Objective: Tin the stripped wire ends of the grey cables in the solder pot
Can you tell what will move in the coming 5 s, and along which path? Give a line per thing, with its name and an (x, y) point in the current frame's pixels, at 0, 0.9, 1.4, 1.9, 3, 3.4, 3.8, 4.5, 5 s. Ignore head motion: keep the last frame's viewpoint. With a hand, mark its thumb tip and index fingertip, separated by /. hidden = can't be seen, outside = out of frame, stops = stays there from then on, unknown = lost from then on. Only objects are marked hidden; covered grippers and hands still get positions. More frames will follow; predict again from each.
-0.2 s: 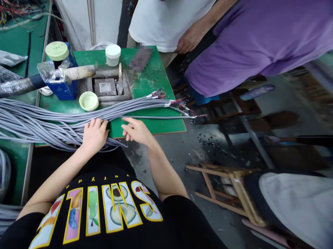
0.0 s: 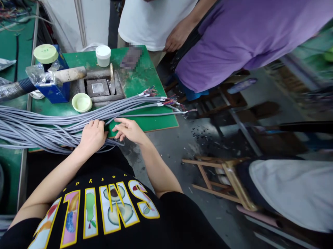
grey cable with stripped wire ends: hidden (152, 125) (117, 141) (110, 136) (112, 137) (113, 138) (112, 138) (110, 136) (110, 136)
left hand: (105, 131)/(104, 126) (112, 135)/(111, 135) (104, 124)/(107, 133) (101, 132)/(101, 132) (94, 123)/(95, 130) (92, 124)/(94, 124) stops
right hand: (113, 127)/(112, 122) (188, 110)/(170, 104) (130, 149)/(126, 153) (110, 136)/(101, 127) (111, 134)/(105, 129) (111, 136)/(105, 131) (109, 136)/(104, 131) stops

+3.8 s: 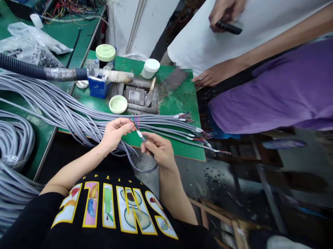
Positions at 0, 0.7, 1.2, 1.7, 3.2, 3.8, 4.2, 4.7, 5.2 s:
grey cable with stripped wire ends: (146, 144) (145, 142) (143, 141) (143, 140) (147, 127) (148, 119) (146, 140) (144, 139) (151, 139)
left hand: (135, 124)/(131, 126) (135, 123)/(131, 123) (132, 122)/(130, 124) (134, 119)/(130, 122) (130, 123)/(127, 124) (111, 112)/(109, 117) (109, 116)/(109, 119) stops
right hand: (143, 141)/(136, 134) (142, 139)/(136, 132) (141, 140)/(135, 132) (142, 139)/(135, 131) (136, 122)/(132, 127) (135, 115)/(133, 120) (122, 99)/(124, 102) (117, 103)/(118, 104) (136, 90)/(138, 92)

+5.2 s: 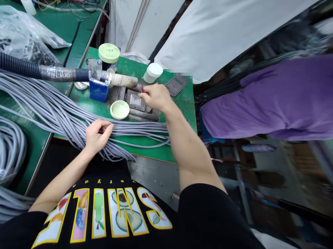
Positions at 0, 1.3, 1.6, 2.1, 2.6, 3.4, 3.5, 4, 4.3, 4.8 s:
grey cable with stripped wire ends: (151, 147) (147, 148) (144, 148) (148, 148) (151, 149) (148, 152) (147, 155) (144, 157) (133, 128) (125, 136)
left hand: (112, 125)/(112, 128) (112, 125)/(112, 128) (112, 125)/(112, 129) (112, 125)/(112, 128) (112, 125)/(112, 128) (112, 124)/(112, 127) (114, 125)/(112, 124) (115, 124)/(115, 121) (124, 131)/(123, 129) (119, 132)/(123, 126)
right hand: (139, 95)/(140, 98) (124, 106)/(126, 108) (118, 108)/(118, 108) (132, 98)/(134, 101) (141, 99)/(143, 101) (137, 104)/(140, 114) (132, 108)/(136, 118) (118, 124)/(119, 131) (132, 130)/(127, 134) (126, 137)/(126, 147)

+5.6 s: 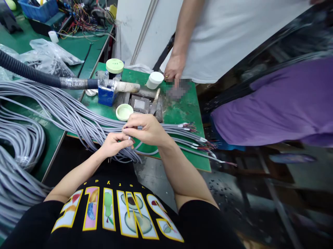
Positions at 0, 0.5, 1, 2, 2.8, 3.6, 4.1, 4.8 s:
grey cable with stripped wire ends: (136, 147) (133, 145) (133, 145) (132, 143) (124, 148) (131, 140) (129, 139) (118, 138)
left hand: (135, 141)/(133, 147) (132, 137)/(130, 140) (130, 137)/(127, 140) (130, 138)/(128, 140) (114, 129)/(118, 135) (126, 134)/(129, 137) (126, 133)/(130, 133) (115, 122)/(120, 133)
right hand: (123, 128)/(126, 136) (136, 115)/(136, 118) (129, 131)/(126, 127) (126, 122)/(130, 132) (151, 121)/(144, 122) (120, 121)/(126, 125) (124, 115)/(129, 121) (126, 140)/(117, 144)

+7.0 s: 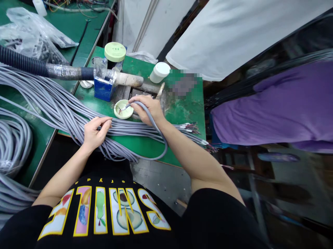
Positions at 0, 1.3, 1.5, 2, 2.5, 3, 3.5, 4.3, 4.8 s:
grey cable with stripped wire ends: (154, 123) (170, 115) (184, 115) (144, 157) (139, 149) (140, 150) (140, 153) stops
left hand: (110, 121)/(113, 119) (110, 121)/(113, 119) (110, 120)/(113, 119) (136, 138)/(139, 144) (139, 145)/(138, 149) (137, 146)/(136, 153) (134, 147)/(135, 156) (132, 148)/(134, 156) (129, 143)/(130, 153)
right hand: (130, 104)/(127, 104) (158, 87)/(155, 88) (168, 91)/(161, 90) (152, 159)/(136, 157) (137, 151)/(130, 150) (138, 152)/(131, 152) (138, 155)/(135, 155) stops

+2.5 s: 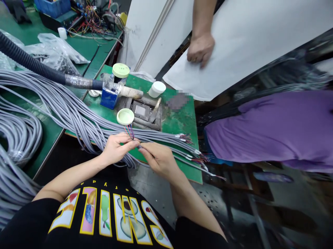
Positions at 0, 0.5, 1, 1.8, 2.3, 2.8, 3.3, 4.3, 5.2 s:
left hand: (141, 143)/(139, 148) (140, 142)/(137, 151) (136, 143)/(136, 154) (135, 144)/(136, 155) (132, 141)/(131, 151) (132, 139)/(132, 150) (134, 142)/(132, 153) (135, 139)/(129, 148) (135, 149)/(135, 146)
right hand: (139, 149)/(132, 149) (139, 150)/(133, 151) (139, 152)/(136, 154) (139, 153)/(138, 154) (140, 152)/(139, 153) (140, 153)/(138, 155) (138, 154)/(137, 157) (139, 154)/(137, 157) (141, 150)/(138, 153)

